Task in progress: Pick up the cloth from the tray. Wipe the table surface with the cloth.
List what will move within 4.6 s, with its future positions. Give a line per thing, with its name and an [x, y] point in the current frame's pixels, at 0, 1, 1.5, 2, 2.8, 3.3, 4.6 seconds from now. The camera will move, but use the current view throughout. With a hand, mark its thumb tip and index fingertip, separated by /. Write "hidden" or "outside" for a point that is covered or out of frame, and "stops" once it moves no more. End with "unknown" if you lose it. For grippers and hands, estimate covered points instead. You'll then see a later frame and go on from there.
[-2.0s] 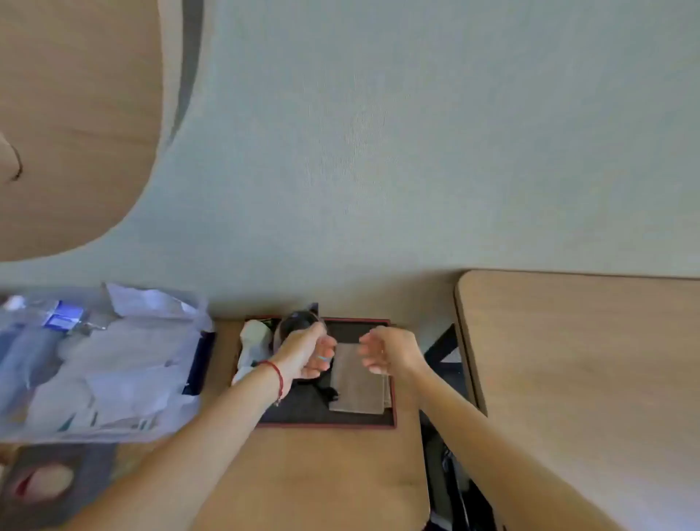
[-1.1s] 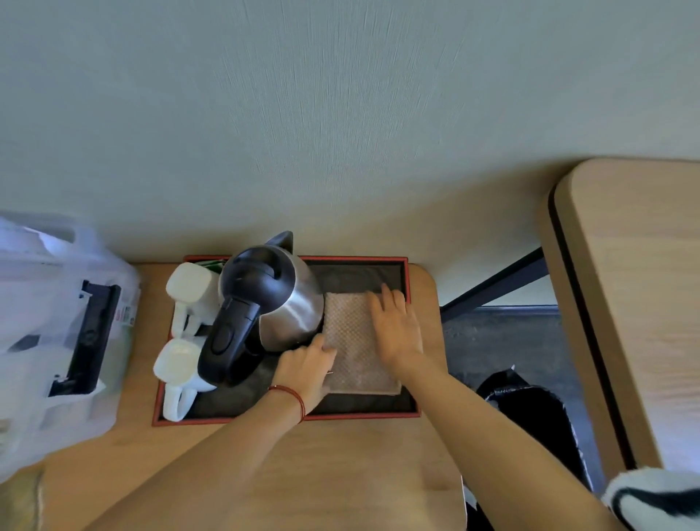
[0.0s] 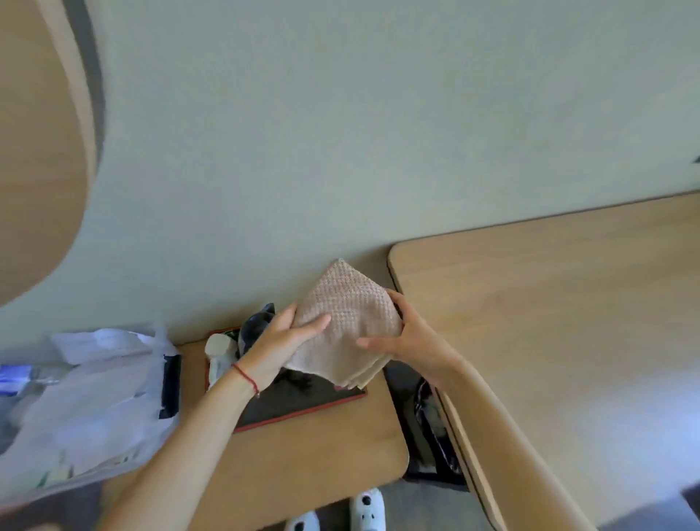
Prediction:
beige textured cloth: [345, 325] outside outside outside outside outside outside
left hand: [332, 322]/[330, 309] outside outside outside outside stops
right hand: [356, 347]/[373, 292] outside outside outside outside outside outside

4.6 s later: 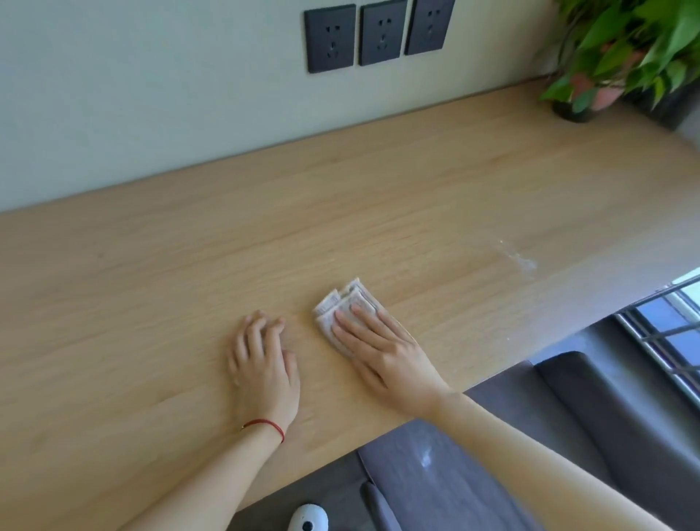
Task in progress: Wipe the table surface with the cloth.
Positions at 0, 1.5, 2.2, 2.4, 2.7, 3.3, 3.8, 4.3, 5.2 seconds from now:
beige textured cloth: [350, 315] [423, 271] [447, 322] [513, 267] [408, 235] [339, 230] [371, 229] [402, 280] [424, 320]
left hand: [281, 354]/[281, 330] [369, 321]/[358, 298] [365, 321]/[360, 295] [366, 318]/[362, 294] [350, 314]/[353, 308] [294, 330]/[292, 305] [299, 331]/[290, 306] [288, 366]/[289, 340] [296, 366]/[284, 348]
right hand: [354, 352]/[337, 325] [420, 306]/[407, 281] [439, 357]/[427, 327] [511, 295]/[501, 268] [394, 263]/[388, 235] [329, 261]/[321, 231] [353, 251]/[348, 224] [401, 309]/[388, 280] [417, 360]/[405, 330]

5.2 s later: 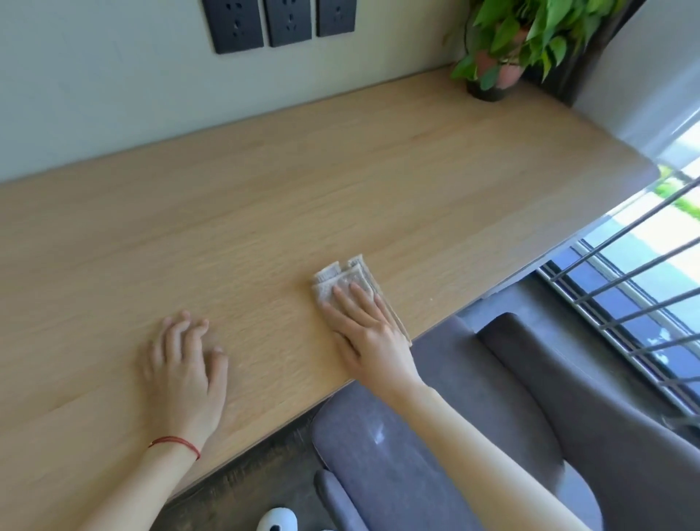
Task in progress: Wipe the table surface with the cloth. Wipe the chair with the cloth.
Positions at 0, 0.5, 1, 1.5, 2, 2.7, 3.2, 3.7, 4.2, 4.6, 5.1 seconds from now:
beige textured cloth: [347, 288] [439, 223] [486, 190] [443, 159] [370, 207] [396, 305] [434, 485] [396, 410] [400, 426] [399, 435] [368, 437]
left hand: [214, 348]/[205, 334] [301, 289]/[288, 262] [357, 285]/[351, 266] [360, 283]/[352, 263] [350, 284]/[354, 271] [363, 421]/[376, 414] [368, 512]/[321, 485] [367, 525]/[323, 492] stops
right hand: [342, 328]/[328, 301] [435, 247]/[426, 228] [469, 206]/[463, 185] [433, 176]/[426, 160] [381, 231]/[364, 217] [411, 317]/[399, 296] [431, 463]/[435, 454] [405, 426]/[393, 412] [403, 443]/[387, 430] [400, 453]/[390, 439] [371, 459]/[354, 447]

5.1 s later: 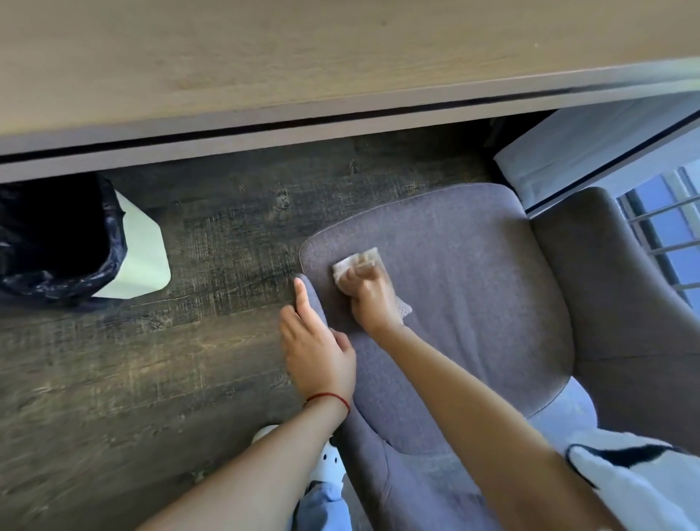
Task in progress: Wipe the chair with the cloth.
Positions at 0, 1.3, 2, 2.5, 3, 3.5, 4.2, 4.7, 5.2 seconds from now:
beige textured cloth: [362, 273] [407, 300] outside outside outside outside outside outside outside
left hand: [334, 339]/[296, 286] [333, 343]/[305, 292] outside outside outside outside outside outside outside
right hand: [358, 293]/[344, 278] [419, 307]/[404, 287] unknown

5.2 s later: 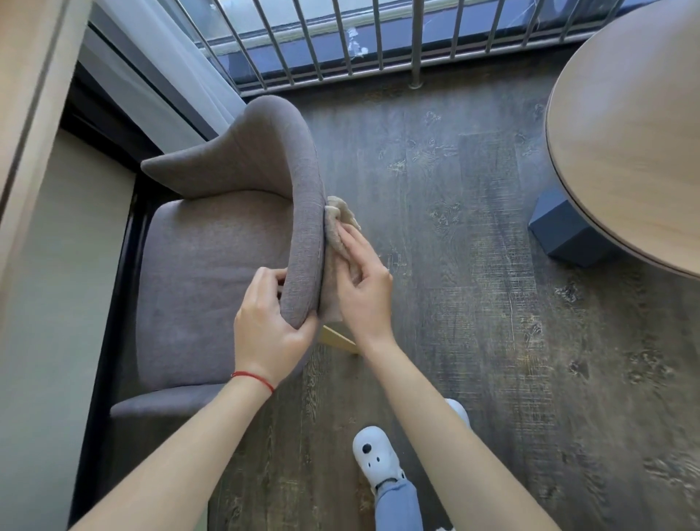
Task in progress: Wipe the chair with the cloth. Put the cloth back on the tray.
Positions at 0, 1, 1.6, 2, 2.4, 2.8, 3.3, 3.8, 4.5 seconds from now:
beige textured cloth: [338, 246] [345, 201] [339, 213] [333, 243] [336, 289] [338, 274] hidden hidden hidden
left hand: [317, 304]/[296, 286] [313, 309]/[296, 288] [317, 307]/[298, 287] [318, 306]/[299, 285] [313, 313]/[298, 286] [310, 314]/[299, 284] outside unknown
right hand: [338, 259]/[333, 228] [352, 206]/[353, 177] [344, 221]/[342, 189] [318, 277]/[318, 239] [327, 302]/[331, 267] [346, 267]/[339, 245] unknown

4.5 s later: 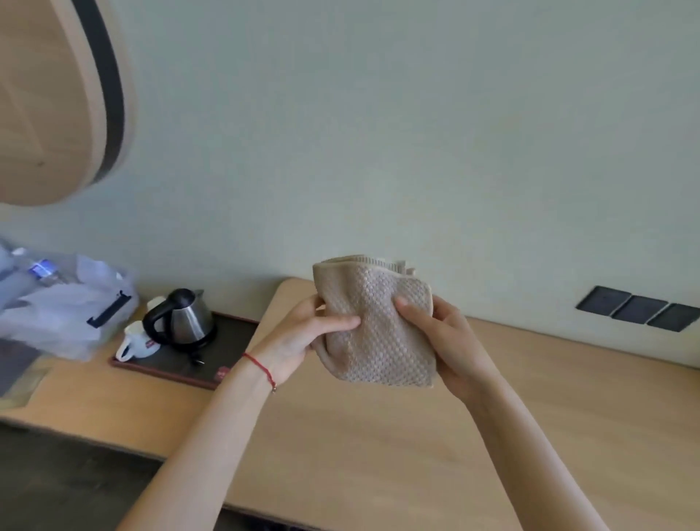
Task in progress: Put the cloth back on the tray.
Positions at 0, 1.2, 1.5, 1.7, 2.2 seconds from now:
beige textured cloth: [375, 322] [214, 323] [225, 339] [227, 345] [229, 348]
left hand: [361, 323]/[360, 299] [197, 320]/[214, 303] [211, 340]/[221, 325] [211, 343]/[218, 333] [213, 349]/[219, 340]
right hand: [397, 300]/[386, 297] [225, 333]/[233, 315] [226, 333]/[230, 333] [233, 345]/[235, 338] [238, 355]/[247, 337]

